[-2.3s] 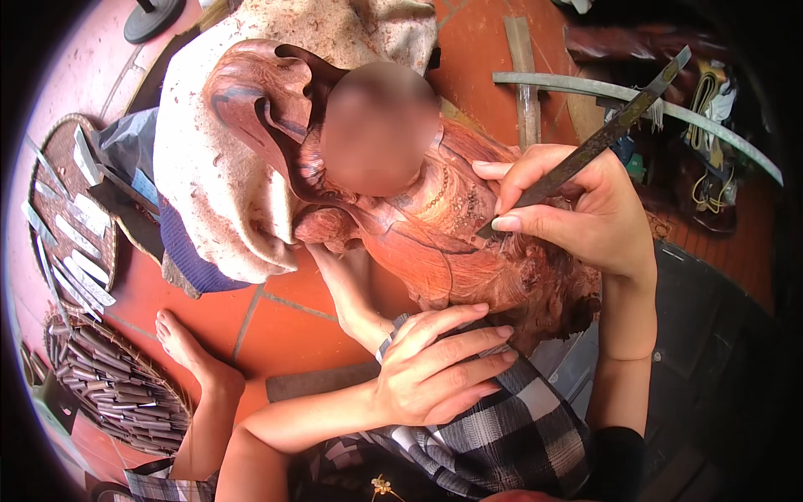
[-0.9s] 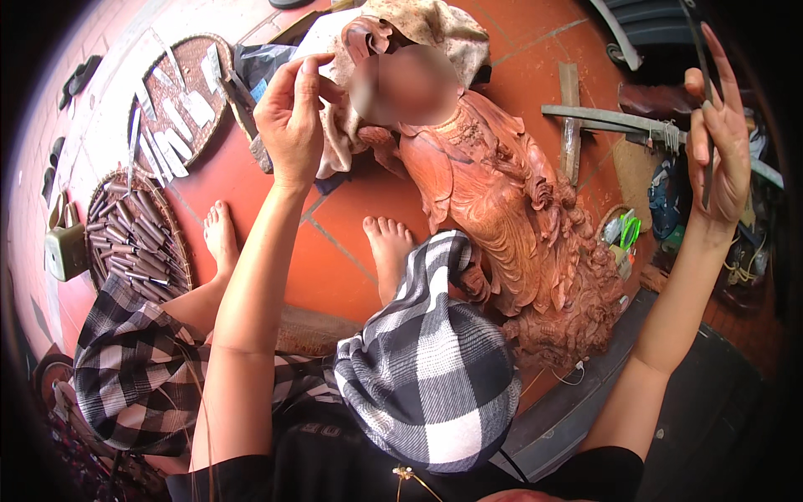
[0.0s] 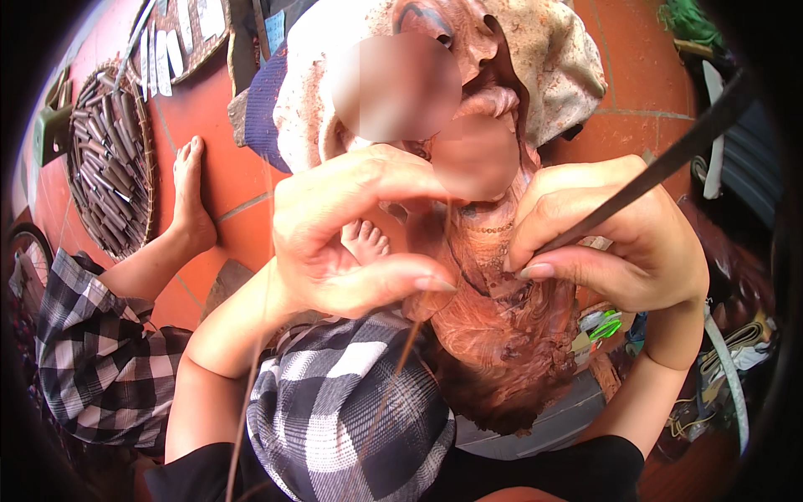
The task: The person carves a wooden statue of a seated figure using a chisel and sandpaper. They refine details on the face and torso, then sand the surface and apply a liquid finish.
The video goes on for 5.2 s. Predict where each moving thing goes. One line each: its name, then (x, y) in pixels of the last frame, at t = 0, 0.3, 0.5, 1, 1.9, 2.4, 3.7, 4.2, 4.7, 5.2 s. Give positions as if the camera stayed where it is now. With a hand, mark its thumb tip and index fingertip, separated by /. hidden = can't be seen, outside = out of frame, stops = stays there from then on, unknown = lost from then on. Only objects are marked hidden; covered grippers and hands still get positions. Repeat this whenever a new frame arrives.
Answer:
dark tapered steel scraper blade: (646, 179) (645, 183) (645, 212) (634, 187) (645, 235) (611, 183) (595, 172) (590, 172) (648, 367) (650, 365)
left hand: (446, 286)/(452, 180) (386, 201)/(393, 158) (362, 178)/(371, 154) (363, 205)/(368, 178) (421, 270)/(420, 219) (496, 285)/(498, 221) (486, 256)/(494, 213) (487, 251)/(497, 209) (349, 210)/(350, 193) (328, 194)/(342, 177)
right hand: (533, 272)/(532, 259) (539, 277)/(540, 260) (617, 265)/(585, 261) (590, 249)/(557, 242) (534, 306)/(550, 277) (515, 281)/(519, 266) (509, 255)/(509, 245) (506, 256)/(513, 249) (609, 349)/(627, 338) (649, 372)/(626, 346)

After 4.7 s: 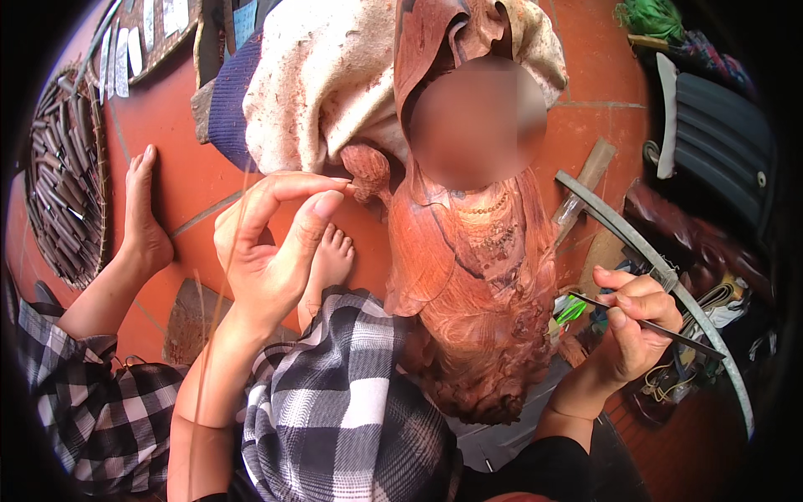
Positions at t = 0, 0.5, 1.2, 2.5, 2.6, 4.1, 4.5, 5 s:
dark tapered steel scraper blade: (646, 325) (646, 325) outside hidden hidden hidden hidden hidden
long steel scraper blade with bright square end: (89, 59) (89, 59) (89, 59) hidden hidden (607, 278) (600, 280) (594, 271)
left hand: (330, 201)/(330, 183) (317, 176)/(330, 159) (173, 26)/(172, 32) (85, 60)/(91, 49) (97, 59)/(105, 45) (476, 385)/(494, 269) (469, 370)/(496, 270) (469, 360)/(502, 266)
right hand: (605, 316)/(621, 303) (648, 330)/(618, 312) (512, 316)/(581, 246) (554, 385)/(655, 277) (596, 404)/(679, 269) (538, 276)/(535, 265) (536, 273)/(534, 255) (528, 262)/(528, 254)

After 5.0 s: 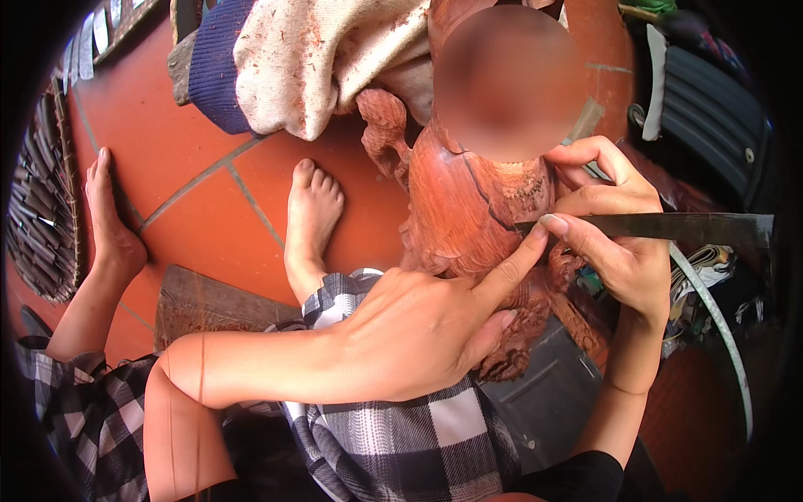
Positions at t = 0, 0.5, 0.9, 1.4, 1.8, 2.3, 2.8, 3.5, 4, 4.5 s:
long steel scraper blade with bright square end: (650, 226) (656, 213) (659, 210) (659, 227) (655, 211) (655, 207) (651, 227) (651, 242) (646, 241) (655, 224)
left hand: (493, 320)/(522, 220) (498, 312)/(525, 217) (500, 303)/(528, 211) (494, 312)/(522, 219) (492, 310)/(521, 215) (494, 298)/(523, 207) (490, 306)/(521, 218) (472, 324)/(527, 239) (477, 318)/(521, 232) (484, 304)/(518, 211)
right hand: (553, 216)/(552, 208) (552, 207)/(549, 201) (555, 204)/(550, 194) (551, 213)/(548, 201) (551, 206)/(546, 197) (554, 199)/(550, 191) (548, 211)/(545, 202) (550, 247)/(548, 226) (552, 229)/(550, 216) (550, 208)/(550, 201)

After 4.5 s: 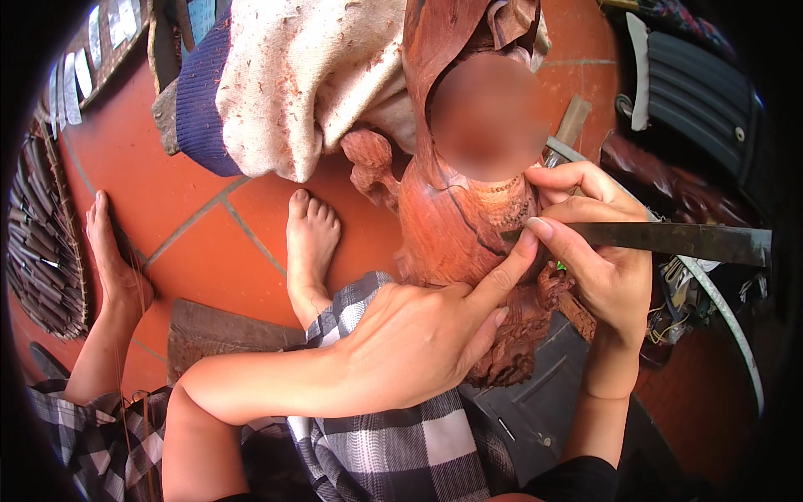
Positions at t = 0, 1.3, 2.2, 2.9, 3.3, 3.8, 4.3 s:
long steel scraper blade with bright square end: (642, 236) (645, 263) (636, 262) (635, 249) (638, 247) (635, 255) (650, 247)
left hand: (483, 321)/(509, 231) (499, 343)/(527, 248) (506, 340)/(525, 242) (494, 332)/(519, 237) (504, 328)/(526, 232) (491, 334)/(514, 236) (492, 326)/(521, 232)
right hand: (540, 228)/(539, 220) (551, 261)/(548, 242) (545, 245)/(543, 232) (545, 233)/(544, 222) (547, 234)/(543, 225) (534, 232)/(534, 229) (542, 226)/(536, 223)

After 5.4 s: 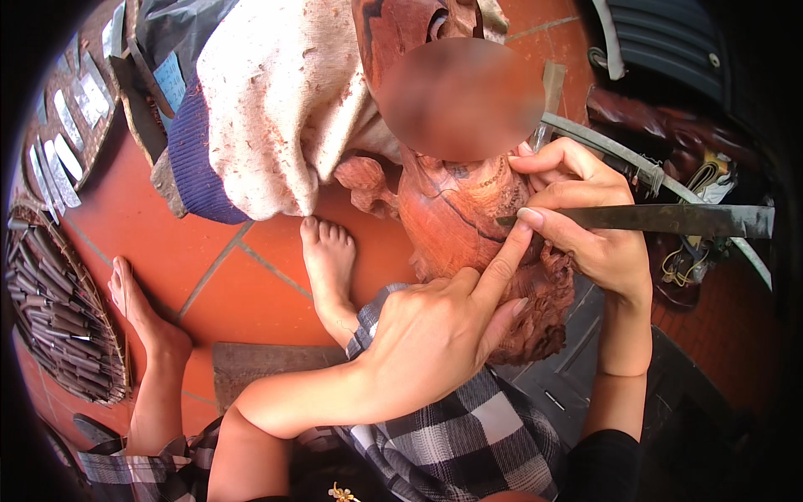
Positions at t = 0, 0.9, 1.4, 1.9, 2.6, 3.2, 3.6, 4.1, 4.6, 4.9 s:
dark tapered steel scraper blade: hidden hidden hidden hidden (112, 56) (655, 217) (627, 245) (609, 254) (613, 252) (614, 246)
long steel scraper blade with bright square end: (640, 217) (649, 196) hidden hidden hidden hidden hidden hidden hidden hidden
left hand: (507, 307)/(514, 216) (518, 292)/(518, 210) (738, 297)/(679, 249) (37, 159)/(33, 174) (120, 55)/(109, 64) (488, 293)/(499, 217) (492, 331)/(515, 257) (510, 312)/(501, 247) (502, 294)/(502, 239) (499, 289)/(505, 235)
right hand: (530, 212)/(526, 202) (534, 206)/(529, 195) (576, 342)/(542, 279) (558, 289)/(549, 262) (606, 286)/(597, 262) (683, 234)/(607, 161) (579, 232)/(561, 208) (552, 244)/(540, 227) (552, 233)/(535, 217) (552, 223)/(533, 212)

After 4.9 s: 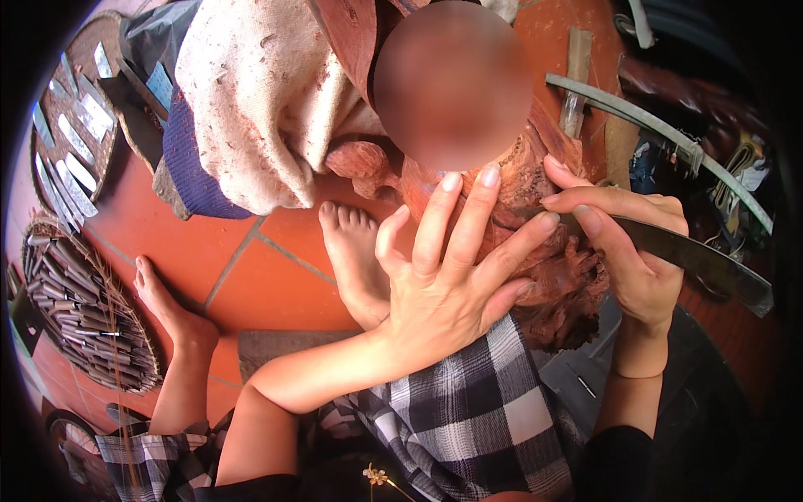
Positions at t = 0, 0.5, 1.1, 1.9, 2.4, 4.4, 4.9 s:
dark tapered steel scraper blade: (652, 241) (688, 330) (658, 238) (642, 240) (646, 244) (649, 253) (646, 247)
left hand: (524, 281)/(531, 221) (526, 311)/(527, 258) (533, 298)/(537, 236) (531, 291)/(537, 227) (530, 290)/(535, 227) (526, 289)/(535, 230) (525, 283)/(537, 225)
right hand: (581, 211)/(560, 196) (628, 323)/(649, 275) (613, 223)/(606, 203) (582, 222)/(568, 203) (581, 217)/(565, 204) (581, 222)/(567, 209) (581, 215)/(567, 202)

